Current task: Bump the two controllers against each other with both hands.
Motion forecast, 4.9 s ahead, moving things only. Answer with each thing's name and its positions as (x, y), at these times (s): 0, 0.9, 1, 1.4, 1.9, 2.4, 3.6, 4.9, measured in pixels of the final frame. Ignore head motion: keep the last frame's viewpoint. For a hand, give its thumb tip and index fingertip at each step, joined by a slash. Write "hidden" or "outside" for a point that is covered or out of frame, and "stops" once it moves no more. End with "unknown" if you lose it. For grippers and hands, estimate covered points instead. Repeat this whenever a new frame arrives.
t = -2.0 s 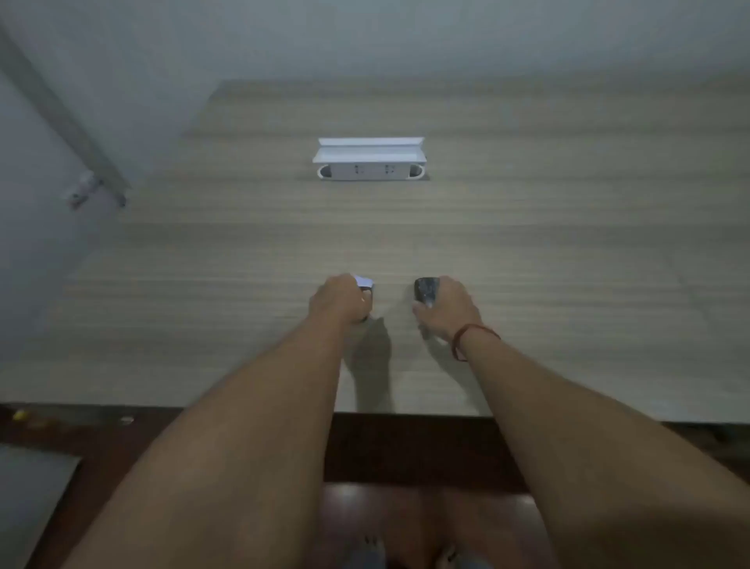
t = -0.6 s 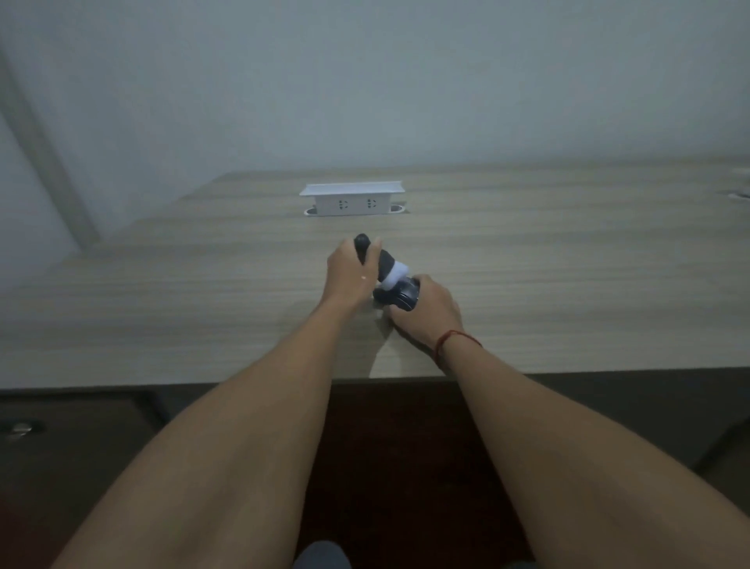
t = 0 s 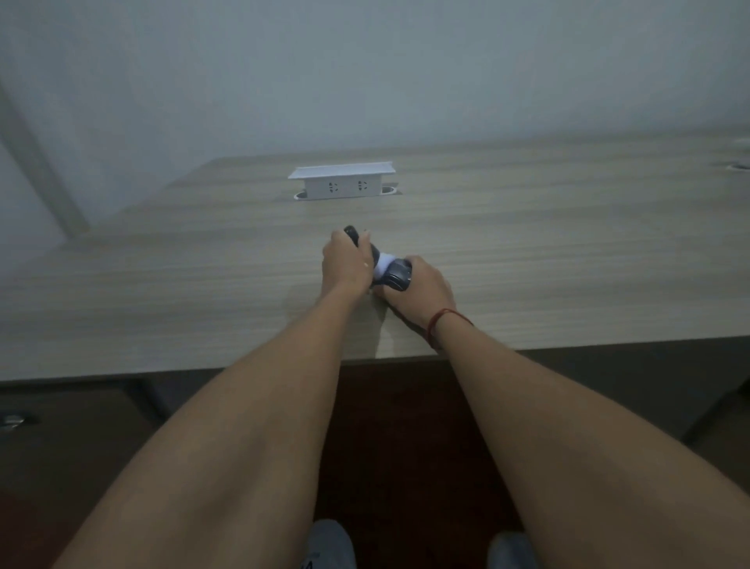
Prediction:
black-handled brush with white bristles: (371, 253) (368, 258) (367, 260) (376, 252) (357, 266) (365, 260) (377, 277) (379, 244)
left hand: (365, 227)/(349, 240) (365, 238)/(351, 249) (365, 243)/(351, 250) (370, 231)/(355, 242) (354, 243)/(341, 252) (355, 235)/(343, 248) (370, 255)/(369, 273) (376, 221)/(361, 239)
right hand: (371, 289)/(392, 270) (380, 288)/(402, 265) (382, 288)/(404, 265) (381, 287)/(403, 268) (384, 288)/(409, 260) (399, 261)/(395, 275) (408, 254)/(416, 262) (379, 291)/(390, 276)

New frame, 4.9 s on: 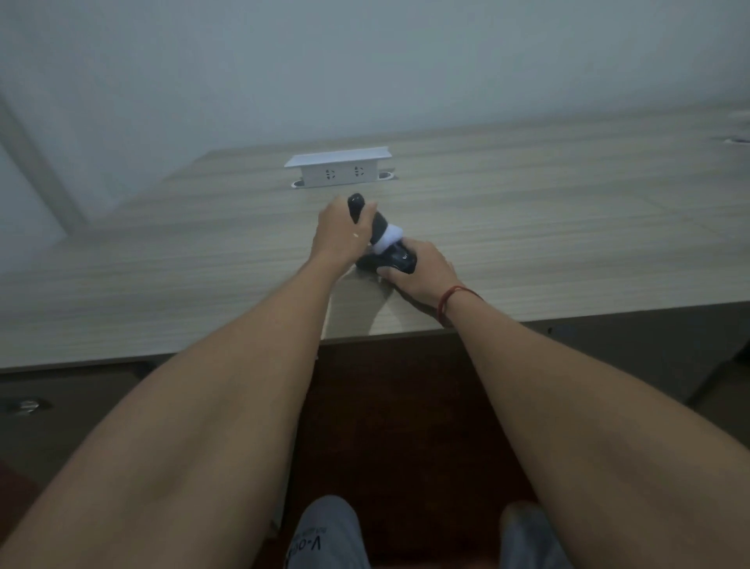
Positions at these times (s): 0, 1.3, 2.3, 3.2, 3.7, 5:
black-handled brush with white bristles: (376, 225) (355, 248) (364, 234) (355, 241) (360, 247) (353, 255)
left hand: (372, 202)/(358, 221) (351, 225)/(333, 236) (356, 212)/(346, 227) (350, 219)/(339, 233) (354, 222)/(341, 235) (339, 230)/(333, 243)
right hand: (377, 272)/(387, 257) (389, 275)/(402, 243) (388, 254)/(419, 229) (390, 259)/(416, 233) (384, 248)/(414, 231) (373, 255)/(395, 236)

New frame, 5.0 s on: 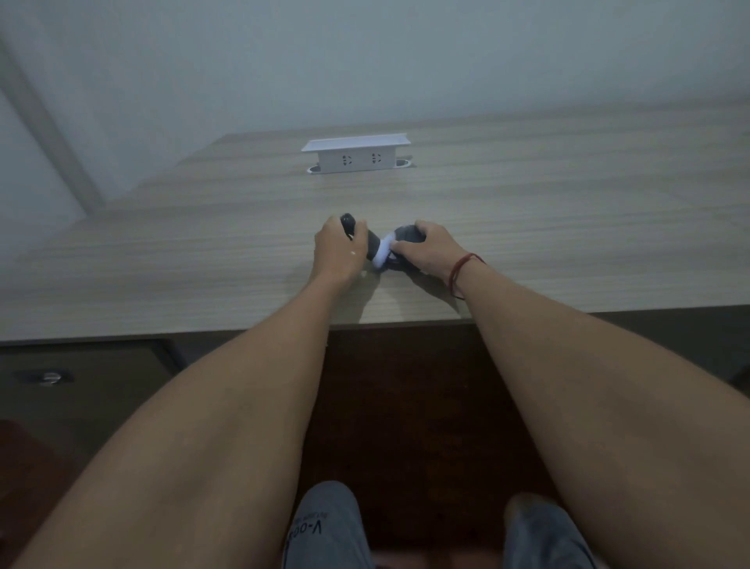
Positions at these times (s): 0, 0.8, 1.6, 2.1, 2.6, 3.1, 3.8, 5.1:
black-handled brush with white bristles: (370, 242) (371, 245) (385, 227) (372, 230) (368, 241) (371, 215) (363, 233) (374, 235)
left hand: (358, 215)/(351, 229) (373, 218)/(366, 239) (384, 203)/(369, 213) (371, 204)/(355, 212) (366, 214)/(350, 224) (368, 197)/(352, 208) (363, 204)/(345, 209) (364, 211)/(351, 224)
right hand: (391, 242)/(413, 224) (396, 233)/(412, 231) (389, 260)/(409, 227) (392, 257)/(414, 226) (391, 259)/(412, 226) (394, 258)/(419, 220) (393, 264)/(412, 225) (403, 233)/(422, 224)

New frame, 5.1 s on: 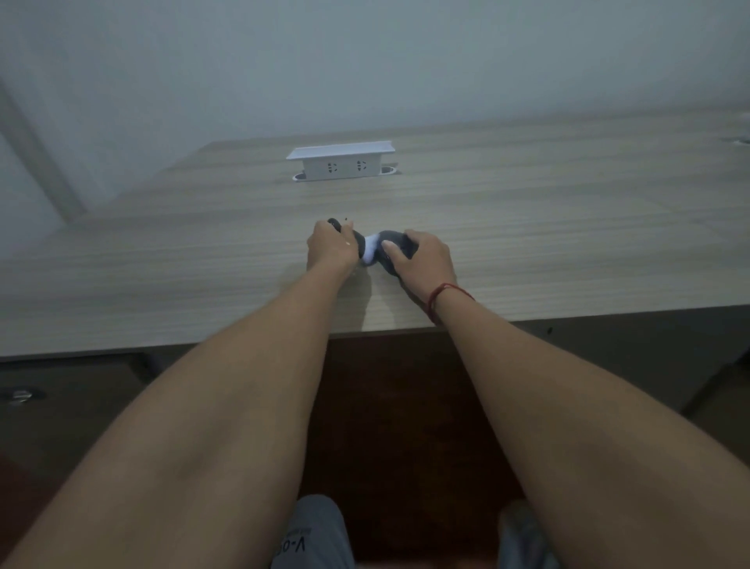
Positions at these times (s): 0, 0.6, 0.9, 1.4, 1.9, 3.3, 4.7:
black-handled brush with white bristles: (357, 243) (357, 247) (345, 256) (343, 243) (357, 234) (329, 229) (342, 207)
black computer mouse: (395, 250) (392, 254) (388, 250) (393, 258) (388, 255) (378, 247) (363, 247)
left hand: (347, 219)/(335, 232) (349, 224)/(338, 239) (337, 232)/(334, 249) (334, 219)/(324, 231) (345, 208)/(334, 220) (318, 203)/(312, 218) (331, 182)/(322, 200)
right hand: (386, 241)/(405, 231) (386, 246)/(399, 234) (368, 263)/(399, 237) (395, 239)/(418, 234) (403, 235)/(399, 237) (350, 254)/(398, 227) (348, 263)/(376, 252)

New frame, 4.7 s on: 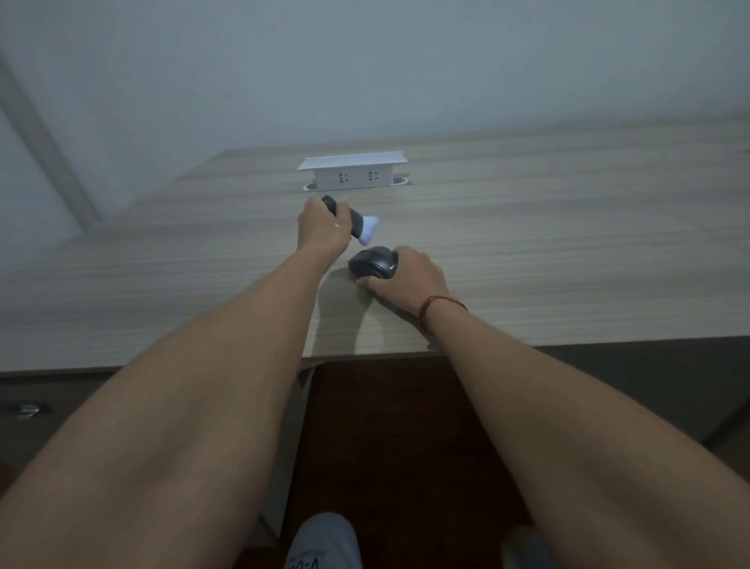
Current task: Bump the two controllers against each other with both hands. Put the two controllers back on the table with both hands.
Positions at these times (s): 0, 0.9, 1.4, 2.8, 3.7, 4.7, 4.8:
black-handled brush with white bristles: (354, 222) (384, 207) (391, 211) (404, 213) (398, 217) (394, 260) (387, 254)
black computer mouse: (375, 263) (424, 246) (426, 241) stops
left hand: (344, 196)/(334, 214) (373, 183)/(376, 204) (385, 184)/(385, 206) (407, 191)/(397, 211) (395, 195)/(387, 215) (388, 241)/(384, 255) (381, 237)/(377, 251)
right hand: (359, 279)/(388, 267) (446, 222)/(420, 238) (435, 230)/(417, 230) (436, 236)/(416, 230) (431, 236)/(417, 229) (432, 227)/(428, 235) (429, 227)/(424, 236)

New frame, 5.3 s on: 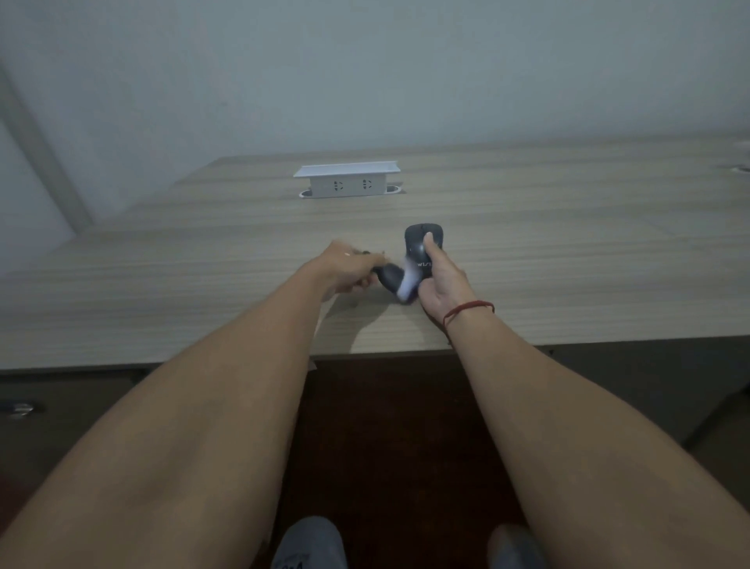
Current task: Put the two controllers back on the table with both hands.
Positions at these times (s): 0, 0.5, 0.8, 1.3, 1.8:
black-handled brush with white bristles: (389, 276) (359, 272) (360, 279) (353, 270) (355, 264)
black computer mouse: (423, 250) (416, 261) (416, 267) (418, 265) (420, 262)
left hand: (386, 258)/(381, 271) (347, 260)/(334, 269) (356, 268)/(329, 283) (361, 278)/(339, 282) (376, 265)/(342, 273)
right hand: (418, 236)/(414, 243) (416, 247)/(427, 245) (415, 252)/(428, 260) (408, 255)/(429, 262) (410, 250)/(439, 256)

